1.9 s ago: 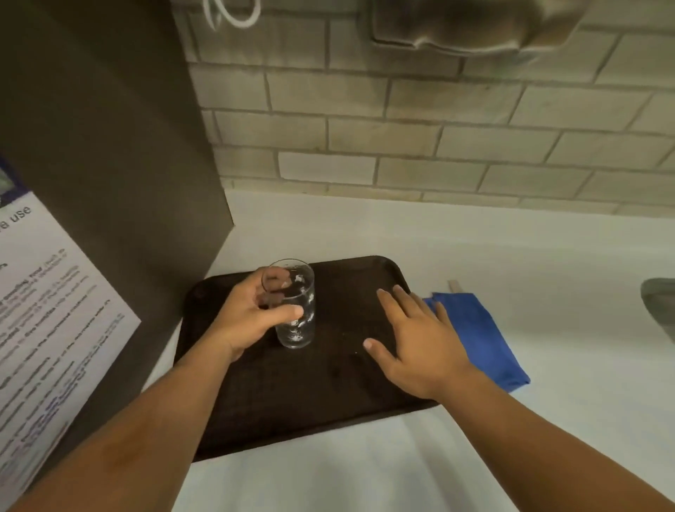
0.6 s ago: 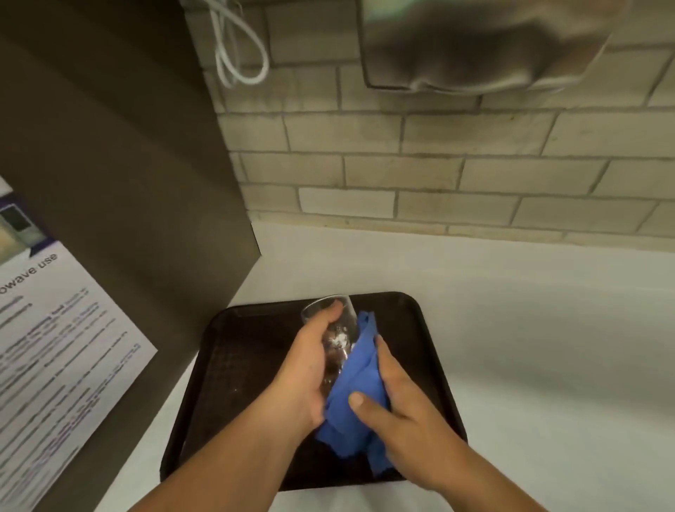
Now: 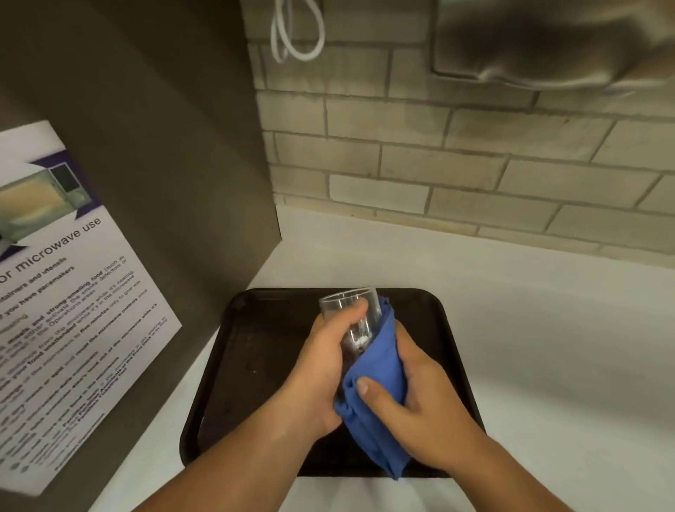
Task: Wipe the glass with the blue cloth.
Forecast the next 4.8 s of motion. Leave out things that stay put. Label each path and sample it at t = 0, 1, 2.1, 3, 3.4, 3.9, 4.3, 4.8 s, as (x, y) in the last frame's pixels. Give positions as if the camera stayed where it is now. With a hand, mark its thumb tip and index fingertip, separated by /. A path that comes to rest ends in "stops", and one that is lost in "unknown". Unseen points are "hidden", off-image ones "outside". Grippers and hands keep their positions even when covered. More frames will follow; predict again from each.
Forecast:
clear drinking glass: (354, 333) (346, 346) (338, 330) (324, 316) (322, 315) (328, 318) (323, 315) (322, 318)
blue cloth: (376, 389) (360, 371) (355, 375) (340, 343) (341, 328) (343, 335) (341, 340) (340, 344)
left hand: (368, 307)/(373, 318) (367, 315)/(374, 315) (340, 284)/(373, 302) (326, 259)/(355, 290) (321, 256)/(352, 288) (311, 261)/(349, 284) (305, 260)/(343, 286) (304, 261)/(342, 291)
right hand: (356, 374)/(364, 315) (349, 333)/(349, 303) (351, 344)/(346, 295) (330, 320)/(327, 284) (337, 317)/(327, 290) (346, 304)/(331, 317) (341, 318)/(326, 322) (335, 325)/(323, 315)

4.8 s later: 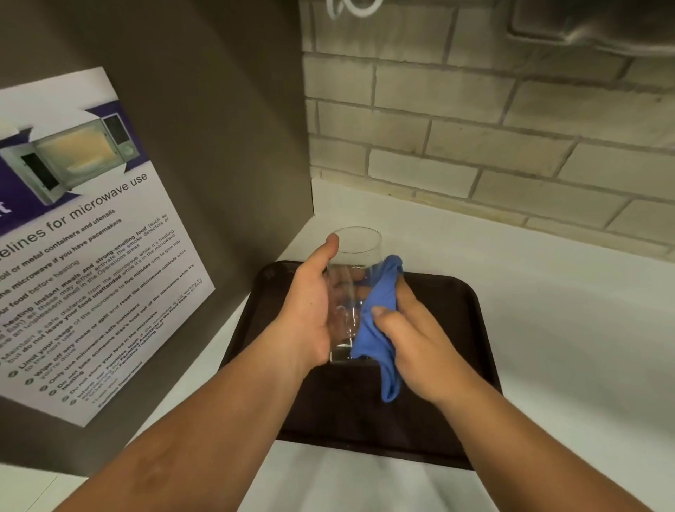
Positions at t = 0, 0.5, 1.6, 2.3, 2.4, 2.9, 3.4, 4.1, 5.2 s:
clear drinking glass: (353, 296) (361, 304) (360, 300) (359, 285) (356, 289) (351, 292) (347, 288) (341, 280) (359, 290)
blue cloth: (378, 322) (381, 291) (374, 289) (390, 290) (384, 312) (381, 327) (380, 299) (373, 307) (385, 258)
left hand: (341, 235)/(376, 270) (363, 258)/(389, 270) (346, 256)/(380, 277) (344, 249)/(379, 266) (337, 248)/(370, 268) (340, 249)/(372, 276) (327, 249)/(370, 266) (333, 237)/(367, 265) (347, 238)/(384, 257)
right hand: (368, 304)/(356, 292) (389, 253)/(368, 276) (375, 263)/(370, 273) (391, 263)/(369, 282) (384, 288)/(363, 307) (374, 317)/(363, 288) (367, 306)/(372, 261) (363, 307)/(354, 276) (376, 251)/(378, 231)

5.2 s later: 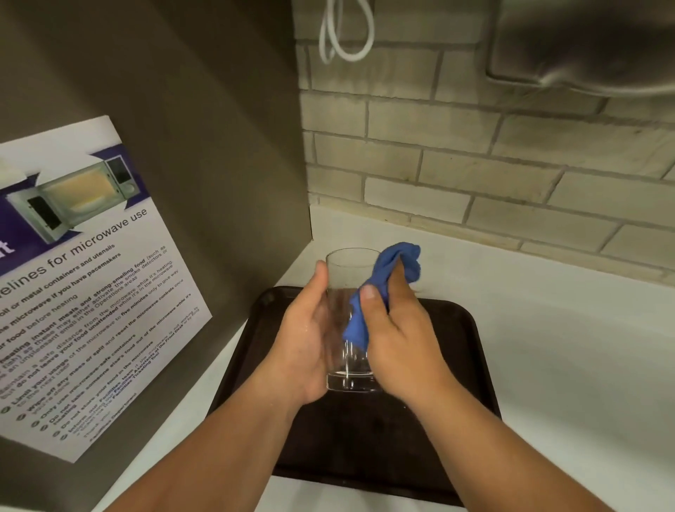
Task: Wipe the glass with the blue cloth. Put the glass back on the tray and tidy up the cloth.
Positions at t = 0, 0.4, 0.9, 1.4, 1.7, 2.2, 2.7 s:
clear drinking glass: (352, 320) (350, 310) (303, 326) (314, 362) stops
blue cloth: (378, 287) (371, 342) (406, 335) (384, 344) (395, 326) (525, 309) (592, 417)
left hand: (339, 268)/(378, 286) (355, 279)/(355, 271) (323, 322)/(301, 282) (368, 306)/(361, 249) (397, 271)/(387, 271) (475, 264)/(479, 265) (574, 489)/(555, 473)
right hand: (368, 281)/(371, 260) (386, 287)/(347, 303) (428, 286)/(386, 305) (404, 335)/(358, 315) (410, 320)/(381, 308) (582, 280)/(553, 286) (663, 468)/outside

